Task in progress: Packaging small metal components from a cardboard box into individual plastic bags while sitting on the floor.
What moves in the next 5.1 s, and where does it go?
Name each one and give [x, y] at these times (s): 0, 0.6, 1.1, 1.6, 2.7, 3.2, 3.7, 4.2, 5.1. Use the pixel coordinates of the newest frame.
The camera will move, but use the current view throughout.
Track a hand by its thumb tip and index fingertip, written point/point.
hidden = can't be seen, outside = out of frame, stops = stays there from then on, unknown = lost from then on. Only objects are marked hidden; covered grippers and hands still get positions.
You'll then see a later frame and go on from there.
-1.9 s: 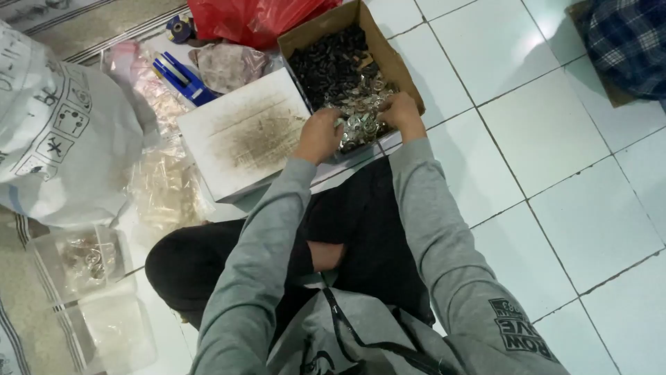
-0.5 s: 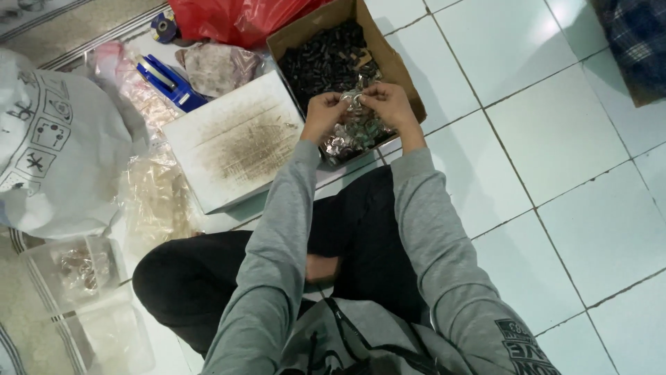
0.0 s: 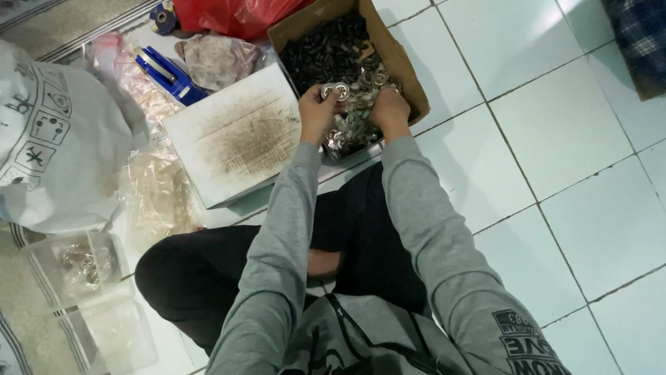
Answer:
bunch of round metal buckles: [335, 92] [330, 94] [337, 96] [337, 101] [297, 96] [263, 103] [261, 106] [269, 113] [269, 113]
left hand: [338, 91]/[336, 89] [329, 94]/[327, 93] [340, 96]/[336, 95] [340, 101]/[329, 92] [297, 96]/[290, 91] [257, 103]/[247, 97] [234, 106]/[215, 100] [282, 154]/[279, 140] [382, 126]/[381, 127]
right hand: [377, 108]/[382, 107] [369, 91]/[370, 86] [354, 94]/[356, 86] [376, 112]/[380, 112] [317, 93]/[316, 90] [326, 91]/[328, 90] [332, 79]/[337, 75] [407, 96]/[409, 95] [405, 110]/[401, 114]

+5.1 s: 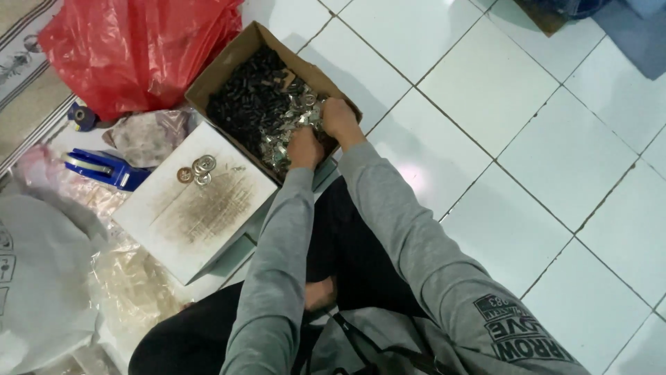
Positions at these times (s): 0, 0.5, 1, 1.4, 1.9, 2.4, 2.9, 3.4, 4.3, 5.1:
bunch of round metal buckles: hidden hidden [299, 113] [294, 109] [295, 108] [294, 109] [287, 112] [279, 115] [173, 182] [168, 185]
left hand: [311, 141]/[311, 141] [310, 134]/[311, 132] [291, 115]/[290, 114] [284, 110]/[288, 113] [287, 110]/[290, 110] [298, 107]/[292, 107] [291, 110]/[284, 108] [279, 111]/[274, 110] [174, 184]/[165, 182] [204, 151]/[189, 140]
right hand: [328, 117]/[327, 122] [329, 121]/[328, 121] [314, 101]/[314, 101] [311, 94]/[315, 95] [309, 97]/[311, 96] [309, 94]/[311, 101] [332, 122]/[334, 123] [289, 111]/[291, 106] [185, 175]/[189, 174] [249, 114]/[248, 108]

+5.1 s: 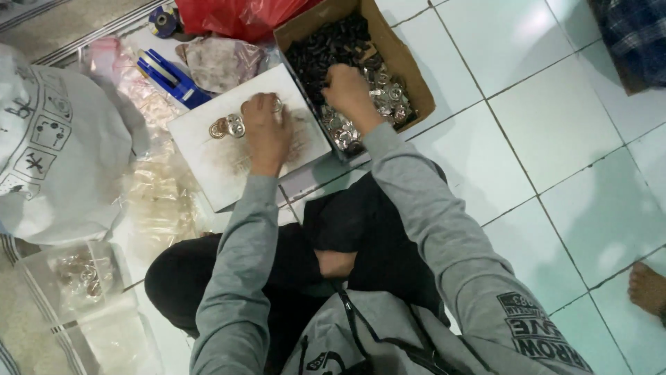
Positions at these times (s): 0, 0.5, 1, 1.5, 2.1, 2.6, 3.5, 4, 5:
bunch of round metal buckles: hidden hidden [375, 100] [360, 101] [361, 100] [357, 102] [353, 93] [348, 92] [355, 96]
left hand: [285, 111]/[278, 95] [369, 118]/[371, 114] [375, 108]/[367, 102] [361, 102]/[361, 100] [358, 102]/[357, 98] [355, 102]/[355, 100] [349, 96]/[346, 95] [346, 93]/[345, 93] [358, 95]/[351, 92]
right hand: [331, 91]/[331, 86] [399, 102]/[398, 109] [377, 104]/[379, 104] [396, 113]/[397, 114] [391, 121]/[393, 116] [385, 98]/[390, 101] [380, 111]/[382, 93] [379, 92]/[382, 96] [402, 105]/[403, 108]

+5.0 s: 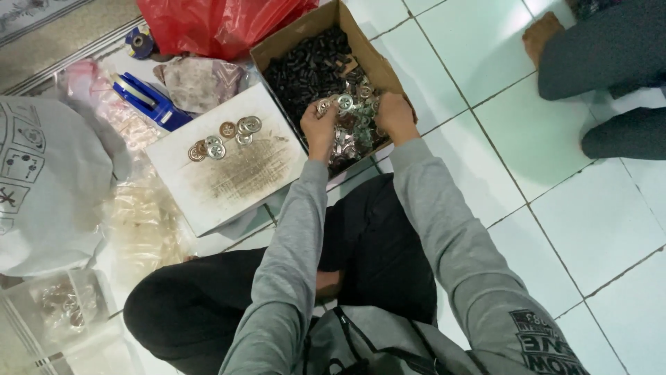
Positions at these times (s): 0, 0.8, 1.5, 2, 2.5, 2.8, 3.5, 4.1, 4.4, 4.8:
bunch of round metal buckles: [334, 104] [334, 104] [317, 98] [235, 139] [230, 149] [227, 152] [232, 136] stops
left hand: [336, 103]/[330, 100] [334, 104]/[329, 101] [321, 100]/[315, 96] [236, 140]/[228, 137] [226, 152]/[217, 146] [227, 155]/[213, 148] [215, 167]/[203, 145] [252, 201]/[250, 188] [285, 194]/[284, 181] [289, 179]/[290, 166]
right hand: [383, 111]/[384, 113] [368, 91]/[367, 91] [336, 97]/[334, 96] [253, 134]/[252, 134] [249, 143]/[249, 138] [243, 144]/[243, 135] [280, 167]/[276, 154] [287, 210]/[281, 199] [321, 170]/[318, 157] [372, 96]/[382, 89]

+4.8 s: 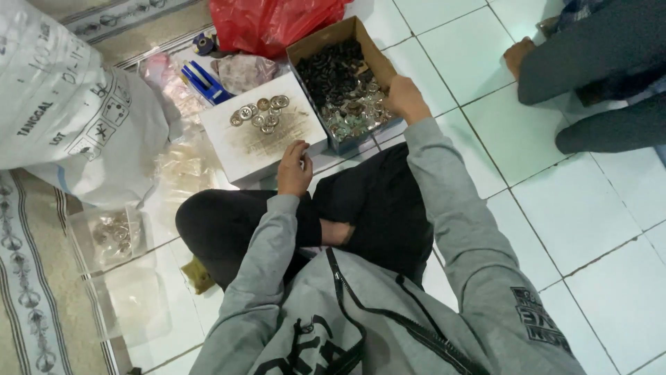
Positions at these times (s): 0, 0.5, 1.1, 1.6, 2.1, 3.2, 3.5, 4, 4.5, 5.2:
bunch of round metal buckles: hidden hidden [347, 97] [333, 99] [330, 97] [329, 97] [328, 96] [327, 93] stops
left hand: [306, 157]/[308, 146] [318, 135]/[323, 128] [338, 100]/[328, 93] [332, 97]/[332, 96] [329, 98]/[327, 94] [331, 99]/[329, 92] [332, 100]/[329, 91] [328, 97]/[327, 88] [325, 92]/[324, 86] [322, 90]/[318, 84]
right hand: [384, 99]/[392, 95] [365, 111]/[365, 107] [353, 99]/[352, 99] [360, 115]/[360, 103] [354, 96]/[356, 99] [378, 104]/[378, 105] [349, 92]/[350, 94] [347, 86]/[348, 89] [351, 97]/[352, 99] [357, 102]/[361, 105]

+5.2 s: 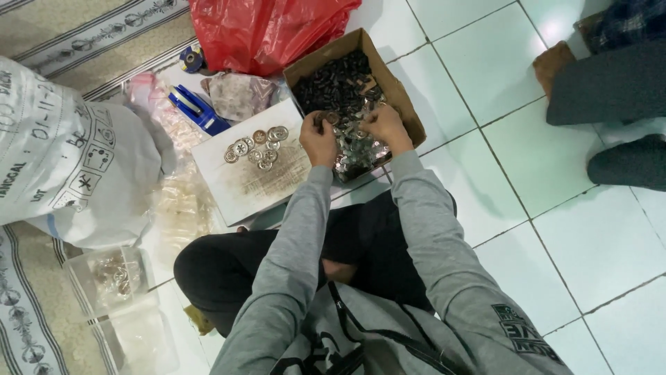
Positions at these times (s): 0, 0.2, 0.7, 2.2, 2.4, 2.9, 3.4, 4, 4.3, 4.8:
bunch of round metal buckles: [329, 119] [330, 120] [340, 114] [328, 122] [329, 123] [324, 123] [324, 121] [310, 132] [246, 152] [240, 157]
left hand: [324, 121]/[320, 112] [327, 121]/[323, 113] [346, 116]/[339, 110] [333, 123]/[322, 115] [333, 124]/[322, 116] [329, 125]/[317, 117] [323, 121]/[314, 115] [314, 129]/[304, 125] [253, 154]/[241, 150] [243, 161]/[230, 151]
right hand: [363, 123]/[367, 124] [353, 119]/[359, 122] [352, 112]/[360, 117] [383, 107]/[387, 111] [381, 118]/[382, 117] [376, 129]/[379, 124] [341, 118]/[345, 118] [328, 122]/[333, 122] [333, 127]/[338, 127] [344, 122]/[348, 121]

